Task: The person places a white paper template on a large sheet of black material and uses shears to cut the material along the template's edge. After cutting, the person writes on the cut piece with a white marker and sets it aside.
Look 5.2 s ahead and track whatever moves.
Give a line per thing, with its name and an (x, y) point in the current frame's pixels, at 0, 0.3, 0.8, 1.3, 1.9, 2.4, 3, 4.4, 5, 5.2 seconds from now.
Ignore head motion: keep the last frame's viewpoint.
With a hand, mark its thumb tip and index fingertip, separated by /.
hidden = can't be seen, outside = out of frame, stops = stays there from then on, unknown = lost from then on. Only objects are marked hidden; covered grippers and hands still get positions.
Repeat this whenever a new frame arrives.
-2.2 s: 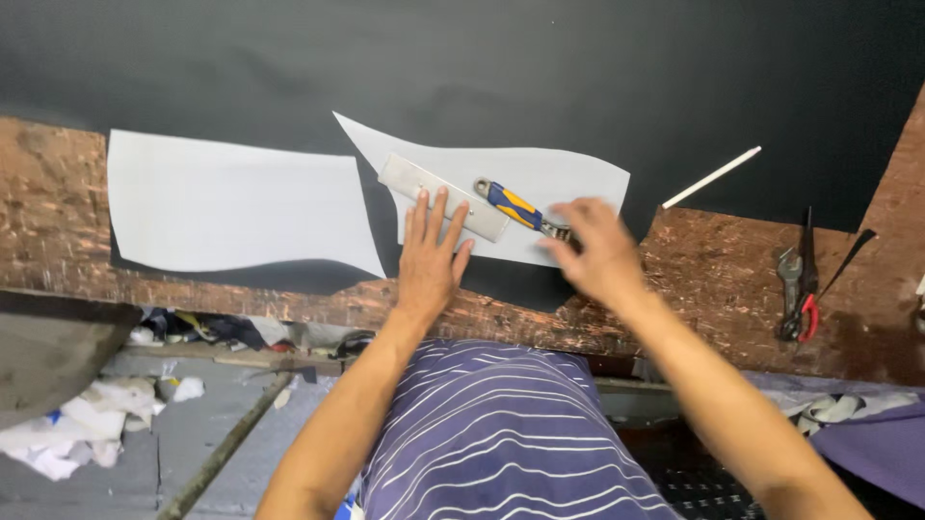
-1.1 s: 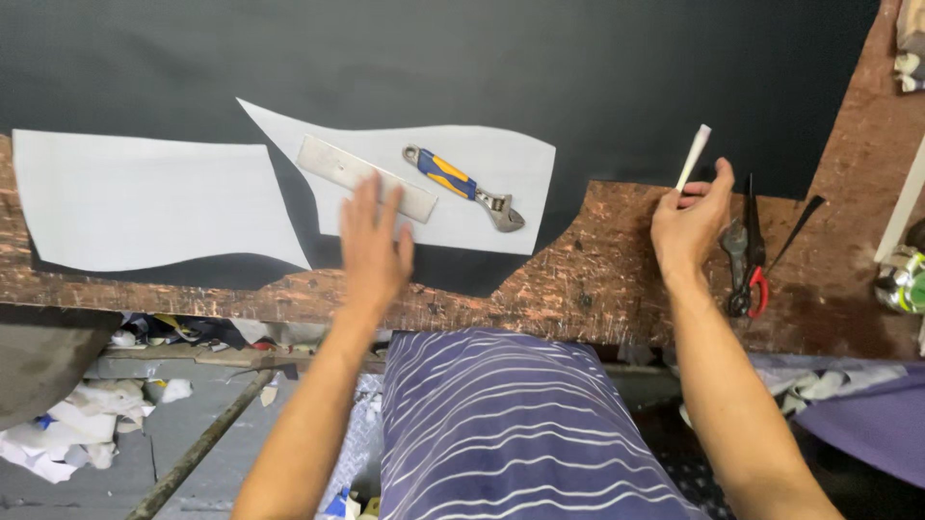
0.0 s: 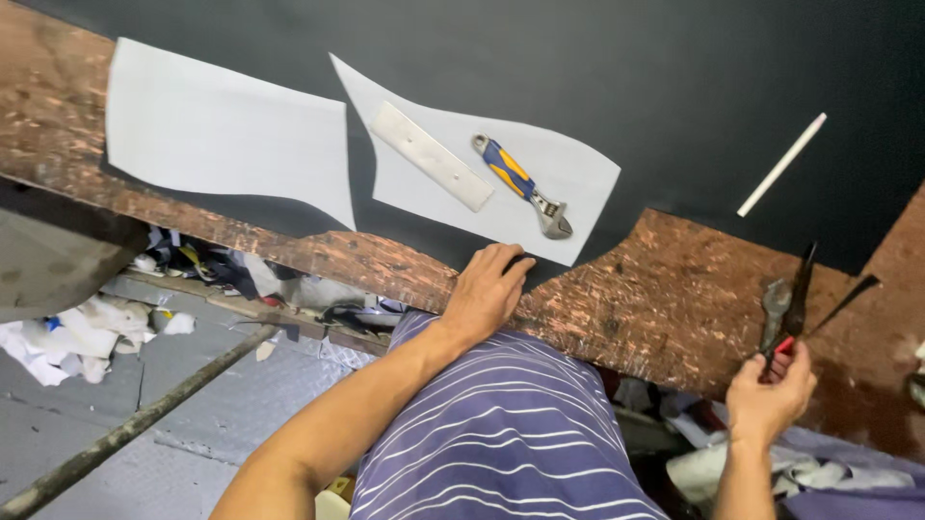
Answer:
black shears with red handle: (793, 321) (781, 323) (669, 308) (632, 285) (629, 282) (615, 271) (570, 252) (500, 236) (471, 226) (457, 222)
left hand: (520, 283)/(530, 258) (529, 293)/(550, 254) (523, 283)/(559, 249) (534, 271)/(559, 247) (533, 275)/(557, 246) (537, 275)/(532, 253) (528, 275)/(521, 271) (515, 301)/(523, 274) stops
right hand: (760, 354)/(795, 337) (747, 368)/(799, 336) (684, 382)/(672, 350) (683, 350)/(671, 325) (676, 346)/(670, 326) (664, 336)/(656, 316) (633, 319)/(626, 297) (558, 292)/(561, 271) (530, 279)/(537, 261) (516, 274)/(524, 255)

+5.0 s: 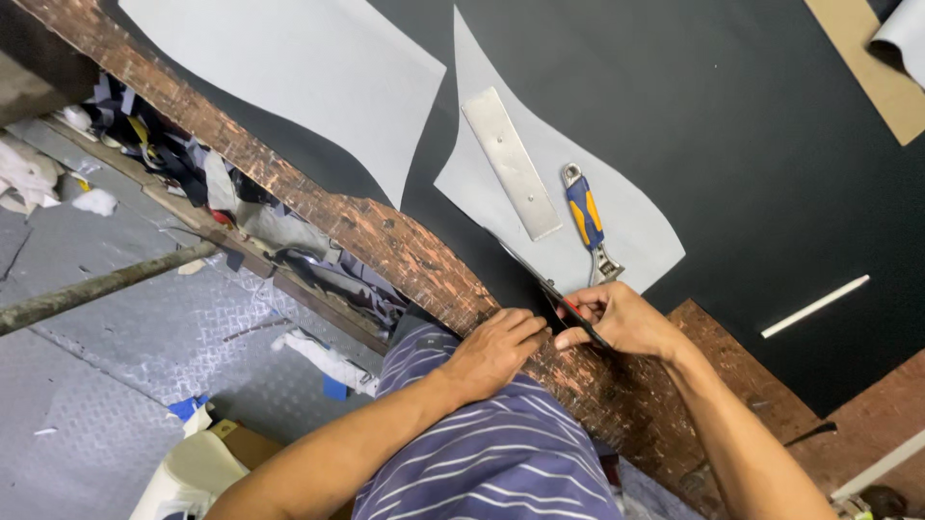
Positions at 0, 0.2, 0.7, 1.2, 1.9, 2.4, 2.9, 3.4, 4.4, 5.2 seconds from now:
black shears with red handle: (549, 289) (534, 278) (513, 261) (502, 253) (453, 256) (380, 228) (364, 229) (386, 213) (429, 183) (437, 135)
left hand: (525, 358)/(544, 336) (524, 357)/(543, 336) (521, 350)/(545, 330) (521, 350)/(542, 331) (420, 106)/(441, 53) (442, 90)/(466, 44) (438, 88)/(459, 43) (433, 89)/(457, 41) (417, 24)/(453, 33) (451, 8)/(478, 32)
right hand: (557, 344)/(563, 322) (545, 333)/(553, 312) (518, 311)/(530, 295) (504, 306)/(518, 288) (421, 310)/(458, 299) (318, 266)/(336, 263) (301, 248)/(323, 253) (325, 245)/(345, 244) (388, 230)/(406, 224) (403, 186)/(421, 183)

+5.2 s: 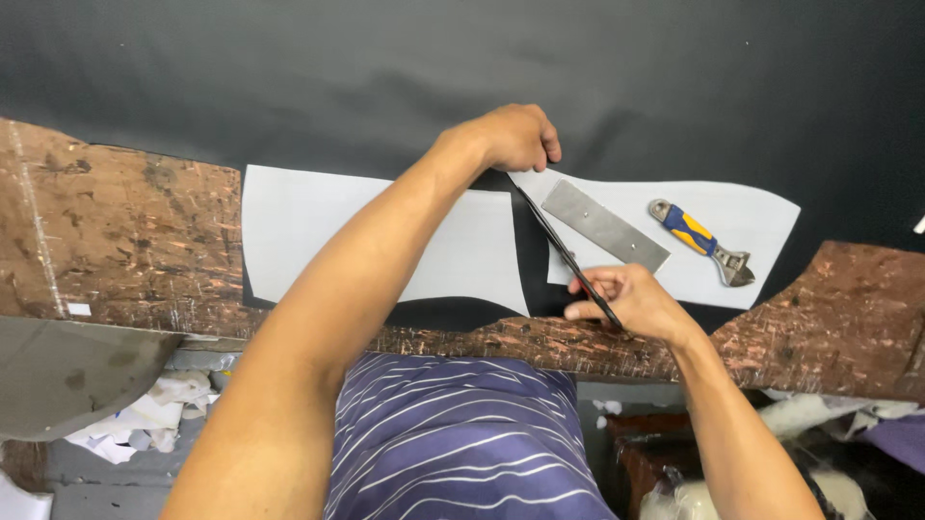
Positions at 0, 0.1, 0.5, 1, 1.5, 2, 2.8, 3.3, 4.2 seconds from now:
black shears with red handle: (567, 256) (563, 251) (551, 238) (542, 229) (540, 232) (556, 247) (790, 372) (765, 394) (735, 372)
left hand: (527, 157)/(553, 157) (529, 155)/(553, 159) (528, 141)/(553, 157) (533, 137)/(551, 158) (547, 155)/(557, 160) (541, 159)/(555, 157) (799, 297)/(823, 252) (771, 320)/(825, 252) (760, 318)/(813, 249)
right hand: (570, 316)/(574, 298) (564, 309)/(568, 293) (549, 295)/(556, 278) (537, 287)/(545, 272) (527, 279)/(539, 266) (542, 304)/(557, 288) (776, 419)/(771, 406) (753, 438)/(741, 422) (707, 409)/(711, 396)

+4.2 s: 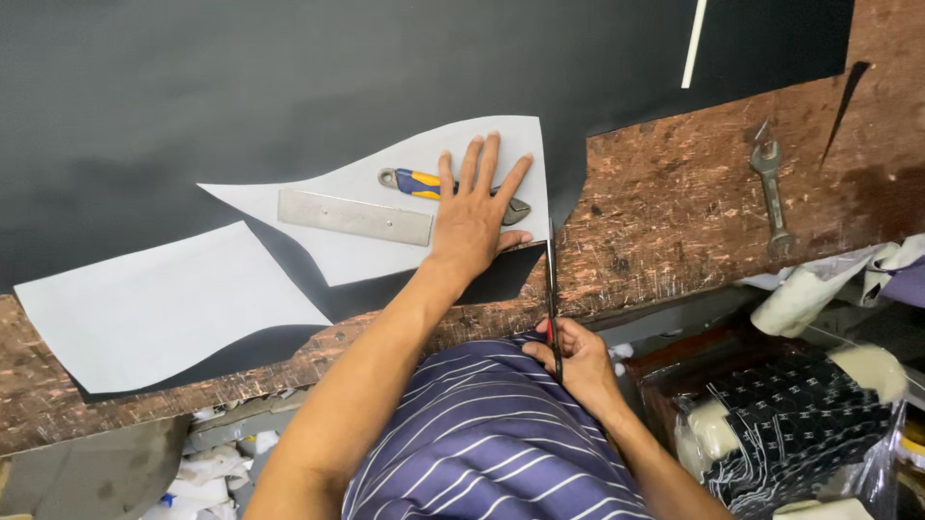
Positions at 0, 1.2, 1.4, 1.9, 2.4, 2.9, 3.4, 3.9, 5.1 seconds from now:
black shears with red handle: (552, 300) (552, 267) (553, 264) (554, 242) (556, 219) (572, 200) (638, 125) (636, 109) (579, 89)
left hand: (528, 241)/(528, 154) (524, 246)/(528, 153) (525, 245)/(527, 153) (525, 246)/(524, 145) (524, 246)/(523, 143) (527, 241)/(503, 138) (530, 229)/(497, 149) stops
right hand: (527, 350)/(538, 333) (527, 313)/(538, 300) (528, 312)/(538, 299) (529, 288)/(541, 278) (533, 265)/(543, 254) (565, 253)/(567, 248) (685, 164)/(673, 157) (683, 147)/(681, 134) (626, 126)/(620, 105)

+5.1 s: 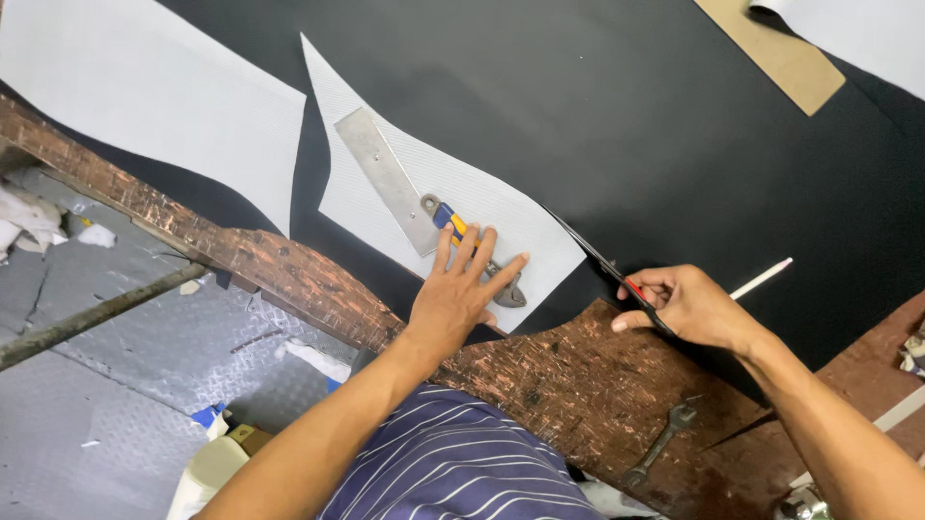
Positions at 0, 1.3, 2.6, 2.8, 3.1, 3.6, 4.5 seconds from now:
black shears with red handle: (611, 270) (569, 219) (498, 180) (487, 175) (473, 170) (452, 159) (405, 147)
left hand: (492, 323)/(529, 254) (457, 213)/(443, 171) (372, 149)/(340, 101) (345, 127)/(325, 88) (313, 104)/(309, 73) (315, 109)/(308, 70) (313, 107)/(305, 64)
right hand: (616, 328)/(624, 305) (583, 273)/(590, 246) (512, 239)/(523, 211) (499, 231)/(510, 199) (481, 225)/(494, 198) (453, 216)/(472, 189) (399, 203)/(422, 187)

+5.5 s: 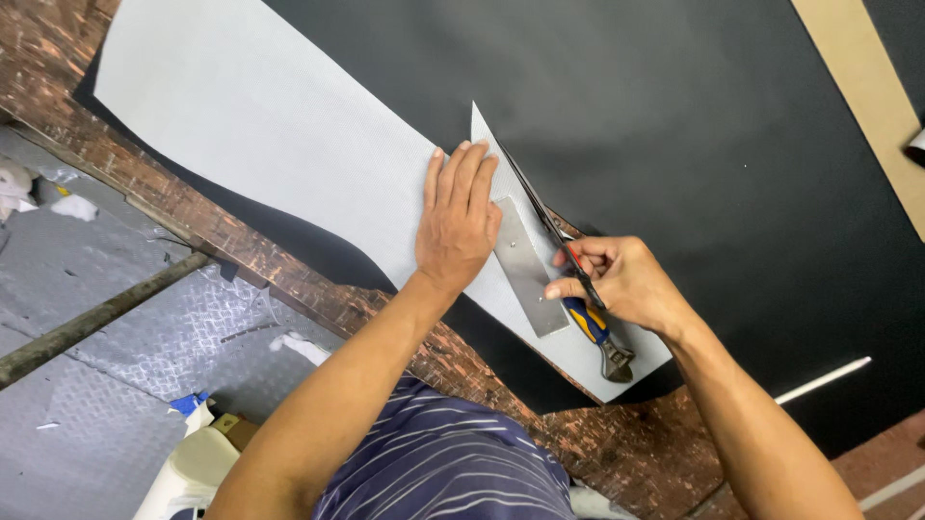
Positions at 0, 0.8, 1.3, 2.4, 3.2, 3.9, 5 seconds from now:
black shears with red handle: (556, 234) (536, 204) (530, 192) (651, 354) (624, 381) (633, 387) (611, 348)
flat metal plate: (528, 267) (528, 267) (528, 267) (528, 267) (528, 267) (528, 267) (492, 259)
left hand: (487, 199)/(488, 157) (488, 197)/(491, 154) (491, 198)/(490, 158) (306, 251)/(296, 211) (367, 313)/(314, 262) (374, 316)/(317, 264) (477, 294)/(483, 286)
right hand: (547, 293)/(557, 271) (524, 266)/(539, 245) (524, 257)/(535, 233) (608, 388)/(644, 364) (583, 404)/(638, 391) (597, 413)/(647, 401) (584, 378)/(630, 351)

